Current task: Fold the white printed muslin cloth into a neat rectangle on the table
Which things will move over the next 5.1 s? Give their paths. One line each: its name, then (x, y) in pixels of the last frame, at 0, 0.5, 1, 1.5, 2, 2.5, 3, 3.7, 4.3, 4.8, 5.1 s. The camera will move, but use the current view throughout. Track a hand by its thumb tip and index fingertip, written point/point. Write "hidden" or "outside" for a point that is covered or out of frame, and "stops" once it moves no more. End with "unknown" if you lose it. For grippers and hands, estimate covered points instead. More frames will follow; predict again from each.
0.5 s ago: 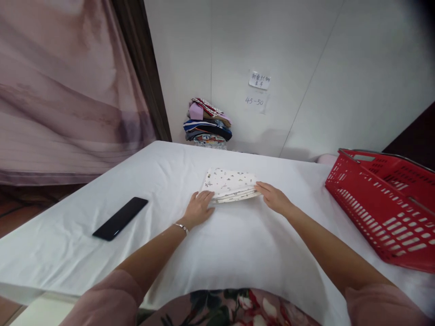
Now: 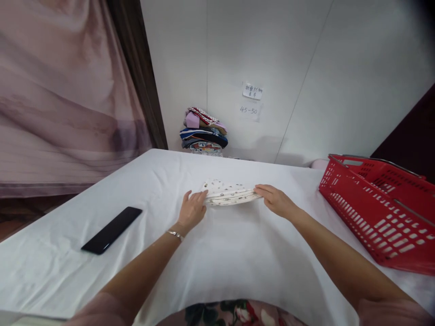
white printed muslin cloth: (230, 193) (236, 235) (235, 234) (235, 233) stops
left hand: (201, 204)/(209, 192) (207, 194)/(207, 186) (209, 200)/(207, 197) (213, 202)/(214, 198) (215, 201)/(215, 203) (217, 202)/(216, 204) (217, 201)/(220, 199) (228, 216)/(227, 203) (223, 213)/(217, 200) (202, 215)/(195, 205) (204, 221)/(199, 212)
right hand: (267, 196)/(252, 190) (273, 193)/(266, 184) (258, 200)/(256, 196) (255, 203)/(252, 200) (253, 200)/(252, 201) (251, 203)/(249, 202) (250, 200)/(247, 201) (236, 214)/(235, 201) (244, 207)/(248, 195) (261, 216)/(264, 205) (263, 225)/(266, 210)

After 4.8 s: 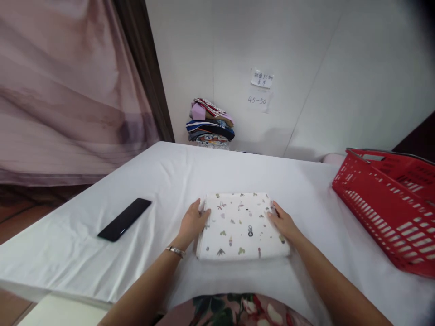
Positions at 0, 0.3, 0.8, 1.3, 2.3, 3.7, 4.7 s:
white printed muslin cloth: (241, 224) (241, 225) (260, 208) stops
left hand: (209, 209)/(201, 199) (210, 215)/(206, 206) (228, 217)/(224, 210) (231, 213)/(230, 215) (232, 216)/(231, 215) (232, 215)/(229, 210) (229, 199)/(226, 205)
right hand: (268, 212)/(272, 201) (271, 221)/(274, 206) (264, 200)/(261, 194) (238, 217)/(240, 220) (240, 216)/(241, 221) (238, 219)/(238, 220) (239, 223)/(236, 218)

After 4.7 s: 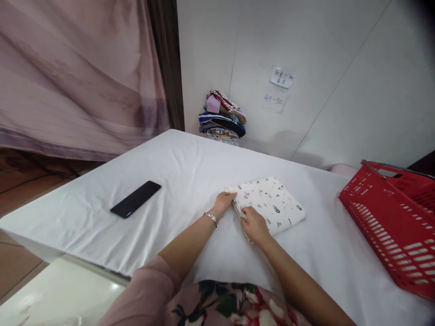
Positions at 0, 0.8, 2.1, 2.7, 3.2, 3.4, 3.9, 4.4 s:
left hand: (237, 194)/(233, 199) (231, 192)/(230, 196) (243, 201)/(244, 192) (243, 202)/(244, 193) (242, 203)/(244, 193) (242, 203)/(244, 193) (242, 202)/(244, 194) (237, 186)/(236, 188)
right hand: (244, 218)/(241, 213) (245, 222)/(238, 212) (276, 210)/(276, 199) (272, 192)/(275, 184) (262, 185)/(266, 178) (259, 184)/(263, 177) (277, 188)/(280, 182) (291, 202)/(292, 201)

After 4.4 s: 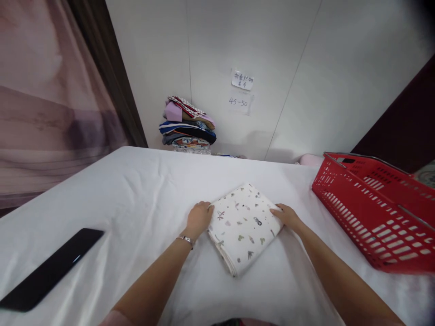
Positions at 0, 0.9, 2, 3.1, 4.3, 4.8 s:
white printed muslin cloth: (242, 226) (249, 222) (249, 223) (256, 222) (259, 221) (256, 220)
left hand: (212, 206)/(211, 208) (220, 230)/(219, 236) (219, 231)/(219, 235) (231, 236)/(227, 229) (235, 252)/(237, 241) (230, 218)/(221, 210)
right hand: (272, 209)/(273, 206) (228, 201)/(231, 192) (230, 262)/(222, 242) (283, 245)/(283, 230) (290, 257)/(285, 247) (283, 231)/(283, 222)

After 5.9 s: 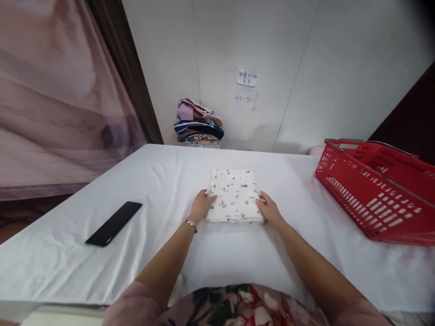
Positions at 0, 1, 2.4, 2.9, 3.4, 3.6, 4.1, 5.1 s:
left hand: (215, 196)/(208, 191) (228, 221)/(230, 217) (226, 218)/(229, 215) (227, 220)/(229, 216) (227, 218)/(229, 214) (227, 217)/(229, 215) (227, 217)/(229, 213) (223, 212)/(226, 213)
right hand: (257, 201)/(259, 193) (263, 220)/(257, 215) (263, 222)/(259, 215) (265, 223)/(259, 215) (256, 220)/(252, 214) (256, 221)/(252, 214) (252, 219)/(247, 213) (243, 222)/(241, 222)

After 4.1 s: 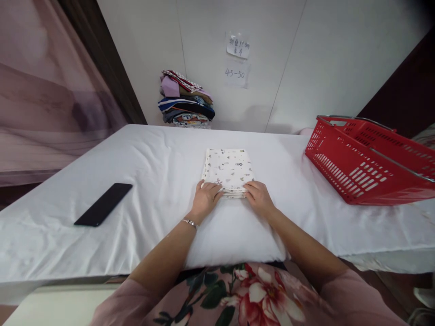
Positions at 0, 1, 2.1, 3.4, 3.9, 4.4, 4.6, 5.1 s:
left hand: (222, 192)/(224, 188) (218, 187)/(221, 189) (229, 176)/(225, 167) (226, 175)/(223, 167) (209, 168)/(205, 164) (214, 172)/(208, 166) (218, 180)/(214, 172) (228, 190)/(229, 187)
right hand: (246, 192)/(241, 188) (238, 196)/(236, 196) (240, 194)/(235, 199) (236, 162)/(238, 156) (245, 177)/(248, 168) (250, 173)/(248, 167) (256, 177)/(253, 174) (259, 185)/(255, 181)

